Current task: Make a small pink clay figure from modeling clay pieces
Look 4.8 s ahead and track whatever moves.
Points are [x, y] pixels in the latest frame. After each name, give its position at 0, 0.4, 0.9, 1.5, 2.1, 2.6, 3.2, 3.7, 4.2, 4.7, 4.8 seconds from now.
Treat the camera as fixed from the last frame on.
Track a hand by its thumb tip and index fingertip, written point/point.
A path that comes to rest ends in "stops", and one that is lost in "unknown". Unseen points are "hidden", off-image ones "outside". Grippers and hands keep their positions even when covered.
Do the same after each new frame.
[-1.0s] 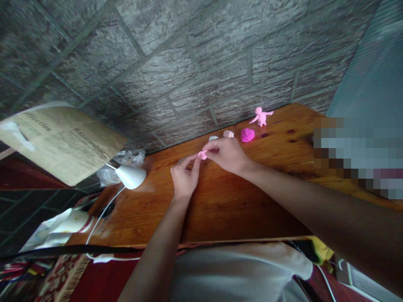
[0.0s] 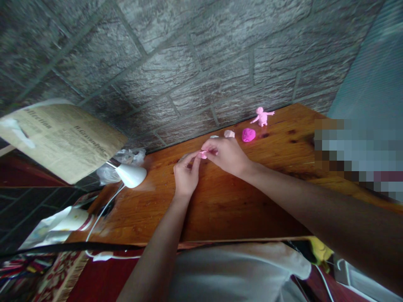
right hand: [203, 153]/[202, 156] [204, 153]/[197, 149] [204, 154]/[200, 141] [204, 154]/[201, 159] [204, 153]/[201, 157] [202, 156]/[198, 154] [202, 154]/[199, 154] [202, 154]/[201, 160] [201, 156]/[198, 159] stops

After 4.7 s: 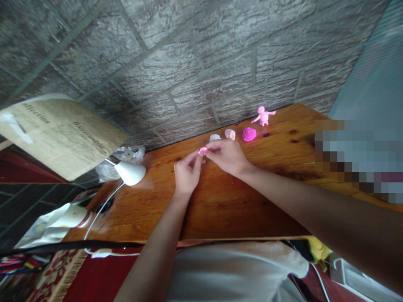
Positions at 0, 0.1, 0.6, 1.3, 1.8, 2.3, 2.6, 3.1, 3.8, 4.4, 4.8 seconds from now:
right hand: [203, 151]/[200, 154] [201, 151]/[199, 155] [200, 150]/[200, 155] [206, 149]/[201, 153] [206, 149]/[200, 152] [205, 154]/[202, 156] [203, 154]/[200, 150] [202, 155]/[200, 159] [207, 154]/[202, 158] [206, 158]/[201, 162] [205, 154]/[200, 157]

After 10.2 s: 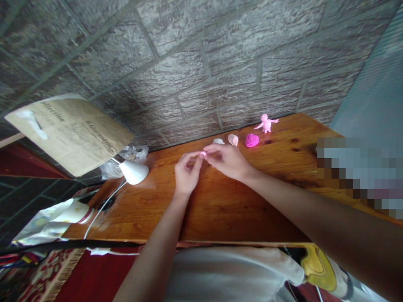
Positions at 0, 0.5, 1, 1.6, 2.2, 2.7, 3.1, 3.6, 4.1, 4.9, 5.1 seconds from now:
left hand: [204, 156]/[203, 154] [207, 159]/[209, 156] [205, 158]/[206, 157] [205, 157]/[207, 156] [211, 163]/[209, 152] [209, 161]/[209, 156] [204, 154]/[204, 154] [200, 153]/[200, 153] [200, 154]/[200, 154] [204, 157]/[204, 153] [204, 157]/[204, 153]

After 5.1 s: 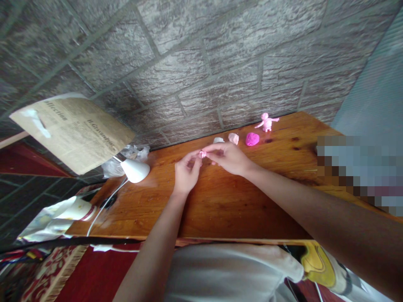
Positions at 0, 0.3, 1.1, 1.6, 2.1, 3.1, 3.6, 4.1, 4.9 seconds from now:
left hand: [203, 156]/[204, 152] [204, 154]/[205, 153] [206, 157]/[205, 152] [205, 157]/[206, 152] [206, 156]/[206, 154] [206, 155]/[206, 153] [205, 155]/[207, 158] [207, 157]/[209, 161] [206, 153]/[208, 162]

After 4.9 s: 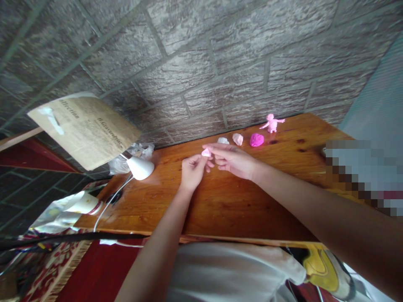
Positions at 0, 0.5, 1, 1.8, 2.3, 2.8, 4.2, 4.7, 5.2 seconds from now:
left hand: [211, 153]/[212, 162] [209, 157]/[210, 172] [209, 155]/[211, 174] [206, 152]/[218, 193] [208, 154]/[220, 197] [208, 152]/[221, 175] [210, 155]/[206, 173] stops
right hand: [206, 148]/[202, 150] [205, 157]/[197, 156] [202, 157]/[194, 156] [203, 163]/[199, 163] [203, 163]/[198, 164] [203, 156]/[197, 158] [206, 144]/[209, 158] [203, 150]/[216, 163] [203, 151]/[212, 161]

